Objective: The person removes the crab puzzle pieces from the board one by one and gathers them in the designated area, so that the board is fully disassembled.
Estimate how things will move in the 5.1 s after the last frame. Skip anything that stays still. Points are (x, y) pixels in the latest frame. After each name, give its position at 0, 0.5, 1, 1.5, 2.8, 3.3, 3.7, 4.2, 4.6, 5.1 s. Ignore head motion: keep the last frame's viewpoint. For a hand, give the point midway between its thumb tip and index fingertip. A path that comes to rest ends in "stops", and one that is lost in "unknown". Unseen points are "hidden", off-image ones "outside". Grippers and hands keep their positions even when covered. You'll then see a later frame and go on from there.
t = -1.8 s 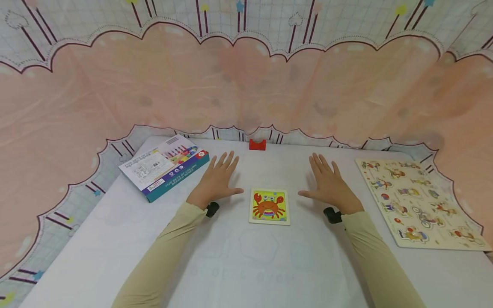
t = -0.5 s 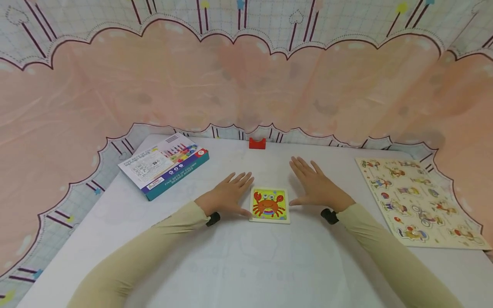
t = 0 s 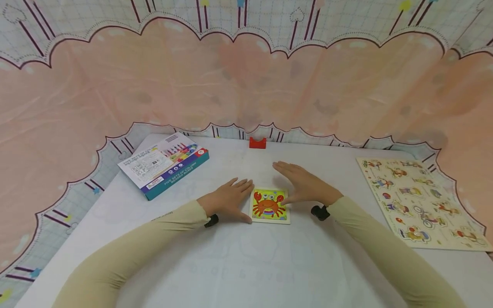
crab claw puzzle piece: (258, 196) (258, 196) (258, 196) (258, 195) (259, 195) (259, 194) (258, 195) (259, 194) (260, 195) (266, 183)
right hand: (271, 185) (257, 191) (255, 194) (254, 194) (255, 192) (256, 192) (256, 191) (256, 191) (256, 192) (263, 179)

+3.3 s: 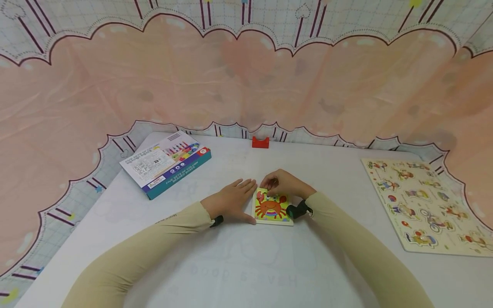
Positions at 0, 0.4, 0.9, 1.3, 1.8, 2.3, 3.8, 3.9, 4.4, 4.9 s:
crab claw puzzle piece: (261, 195) (261, 195) (261, 195) (263, 196) (269, 184) (284, 163) stops
right hand: (258, 192) (259, 192) (259, 192) (259, 192) (266, 180) (281, 160) stops

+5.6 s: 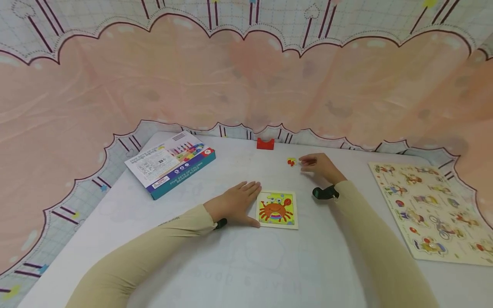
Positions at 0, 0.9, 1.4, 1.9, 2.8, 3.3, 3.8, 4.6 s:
right hand: (294, 165) (266, 198) (267, 199) (268, 197) (268, 198) (268, 197) (273, 197) (274, 197)

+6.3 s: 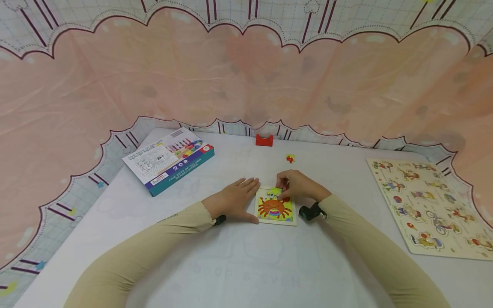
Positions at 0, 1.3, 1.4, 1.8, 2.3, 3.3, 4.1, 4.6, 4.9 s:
crab eyes puzzle piece: (273, 193) (273, 193) (273, 193) (272, 194) (273, 193) (273, 193) (295, 176) (310, 160) (307, 160)
right hand: (272, 194) (269, 194) (270, 194) (268, 194) (269, 194) (271, 190) (292, 173) (307, 158) (304, 157)

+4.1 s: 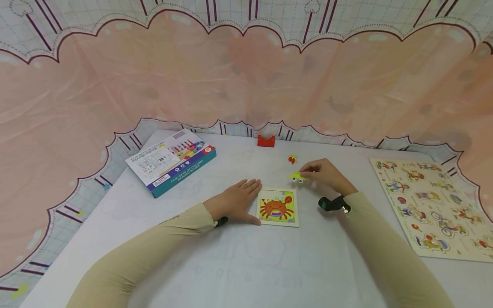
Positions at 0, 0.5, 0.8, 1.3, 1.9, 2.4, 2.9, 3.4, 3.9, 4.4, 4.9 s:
crab eyes puzzle piece: (297, 177) (312, 161) (309, 161) (307, 159) (307, 159) (305, 160) stops
right hand: (294, 174) (309, 159) (306, 157) (303, 159) (303, 161) (302, 161) (301, 161) (293, 160) (289, 160) (292, 160) (299, 160)

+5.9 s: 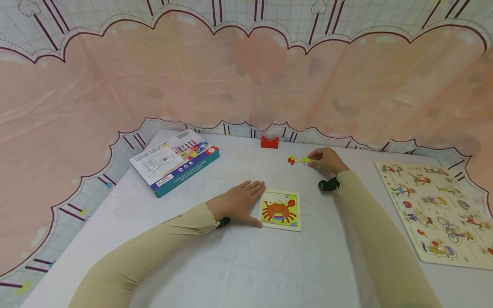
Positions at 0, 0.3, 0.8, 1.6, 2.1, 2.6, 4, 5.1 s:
right hand: (302, 162) (302, 162) (305, 160) (285, 196) (283, 203) (282, 203) (285, 199) (288, 199)

